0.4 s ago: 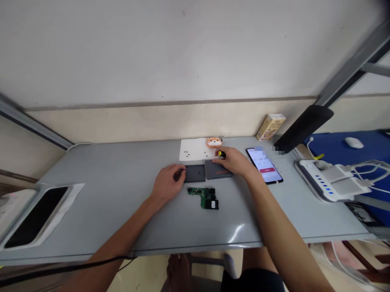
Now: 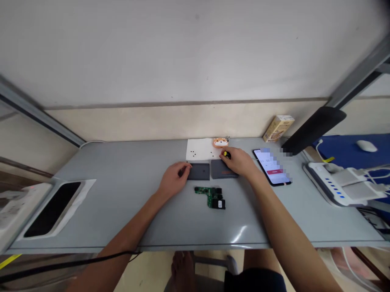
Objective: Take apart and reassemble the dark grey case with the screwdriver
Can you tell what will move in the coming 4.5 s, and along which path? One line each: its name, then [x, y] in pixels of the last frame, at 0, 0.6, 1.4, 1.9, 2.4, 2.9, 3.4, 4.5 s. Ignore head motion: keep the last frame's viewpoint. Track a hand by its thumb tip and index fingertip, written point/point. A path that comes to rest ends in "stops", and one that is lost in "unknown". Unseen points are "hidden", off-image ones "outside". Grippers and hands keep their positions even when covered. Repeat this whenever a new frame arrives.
left hand: [189, 167]/[191, 168] [197, 184]/[200, 181] [195, 186]/[194, 188] [197, 188]/[196, 188] [199, 188]/[196, 187] [199, 188]/[195, 188] [188, 172]/[188, 163] [194, 178]/[192, 162]

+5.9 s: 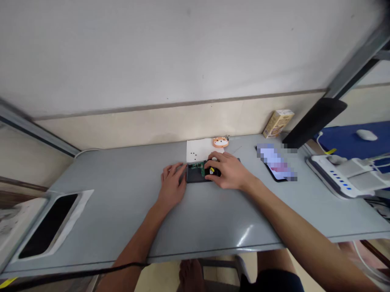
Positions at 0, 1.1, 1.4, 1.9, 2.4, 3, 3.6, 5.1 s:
black and yellow screwdriver: [216, 169] [244, 151] [231, 151] [233, 147] [230, 148] [229, 151] [229, 150] [223, 161]
left hand: [183, 175]/[187, 164] [204, 180]/[206, 161] [207, 180]/[208, 161] [207, 179]/[209, 162] [207, 179]/[208, 163] [201, 163]/[203, 164] [205, 166]/[207, 167] [205, 179]/[206, 173]
right hand: [206, 175]/[204, 167] [258, 136]/[244, 142] [233, 142]/[234, 149] [241, 136]/[236, 146] [240, 136]/[234, 146] [235, 137]/[230, 149] [234, 139]/[234, 143] [217, 163]/[218, 160]

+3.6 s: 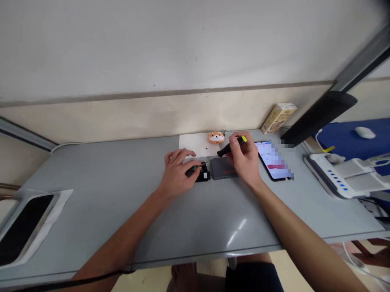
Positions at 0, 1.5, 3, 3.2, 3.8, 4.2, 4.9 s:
black and yellow screwdriver: [225, 151] [218, 163] [221, 162] [220, 162] [217, 163] [213, 158] [206, 148]
left hand: [198, 166]/[200, 167] [199, 179]/[199, 173] stops
right hand: [231, 138]/[230, 142] [211, 165]/[213, 161] [218, 158]/[220, 159] [218, 158]/[220, 159] [215, 159]/[217, 160] [206, 155]/[210, 155] [212, 128]/[203, 142]

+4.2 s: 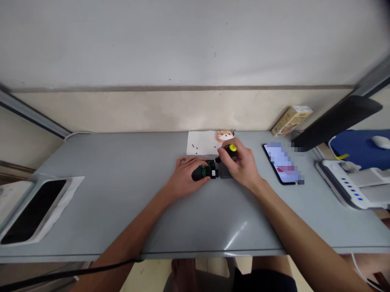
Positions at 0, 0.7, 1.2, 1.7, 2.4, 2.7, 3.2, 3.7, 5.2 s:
black and yellow screwdriver: [225, 154] [220, 144] [222, 141] [223, 143] [220, 145] [222, 145] stops
right hand: [218, 151]/[222, 152] [228, 124]/[216, 137] [229, 121]/[217, 133] [228, 121]/[219, 134] [226, 125]/[219, 136] [227, 124]/[219, 136] [228, 122]/[219, 135] [228, 123]/[216, 138] [227, 123]/[213, 133]

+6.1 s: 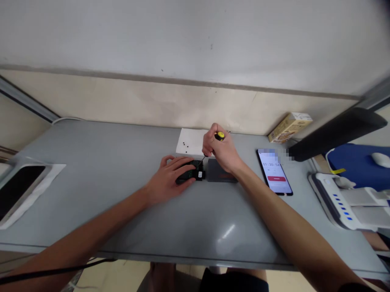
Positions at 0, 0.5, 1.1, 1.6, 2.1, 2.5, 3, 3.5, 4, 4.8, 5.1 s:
black and yellow screwdriver: [213, 144] [210, 147] [208, 144] [209, 144] [212, 145] [207, 146] [204, 143] [219, 132] [205, 139] [199, 143] [198, 143]
tiny black screw: hidden hidden hidden hidden hidden hidden hidden [206, 146] [185, 164] [181, 161] [181, 161]
left hand: [193, 177]/[196, 170] [193, 178]/[196, 170] [192, 177]/[196, 170] [193, 178]/[197, 170] [193, 177]/[196, 170] [192, 178]/[196, 170] [192, 178]/[195, 170] [182, 169]/[190, 165] [184, 166]/[187, 162] [170, 157]/[176, 157] [173, 158]/[178, 158]
right hand: [209, 129]/[214, 139] [210, 128]/[208, 141] [218, 120]/[204, 131] [219, 121]/[208, 135] [213, 125]/[212, 137] [210, 129]/[212, 138] [203, 132]/[201, 137] [223, 119]/[222, 126] [213, 120]/[207, 131] [203, 132]/[199, 137] [202, 133]/[199, 137]

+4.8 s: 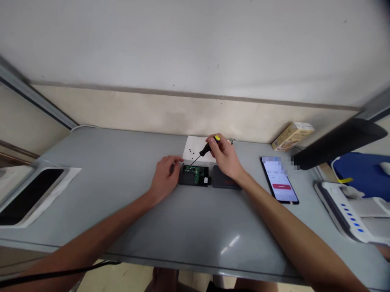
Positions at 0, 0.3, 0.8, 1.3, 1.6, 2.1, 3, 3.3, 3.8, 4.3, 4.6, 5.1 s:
black and yellow screwdriver: [206, 149] [205, 149] [194, 151] [196, 154] [198, 155] [195, 155] [200, 156] [198, 154] [199, 153] [197, 154] [201, 158] [199, 158]
left hand: [178, 162]/[183, 162] [181, 164]/[185, 163] [183, 167]/[188, 168] stops
right hand: [211, 139]/[207, 144] [210, 140]/[206, 144] [193, 143]/[195, 148] [195, 144]/[200, 148] [196, 141]/[197, 141] [196, 142]/[201, 146] [216, 134]/[205, 144] [204, 138]/[205, 143] [210, 136]/[205, 139] [209, 134]/[198, 138] [198, 141]/[206, 148] [199, 140]/[207, 147]

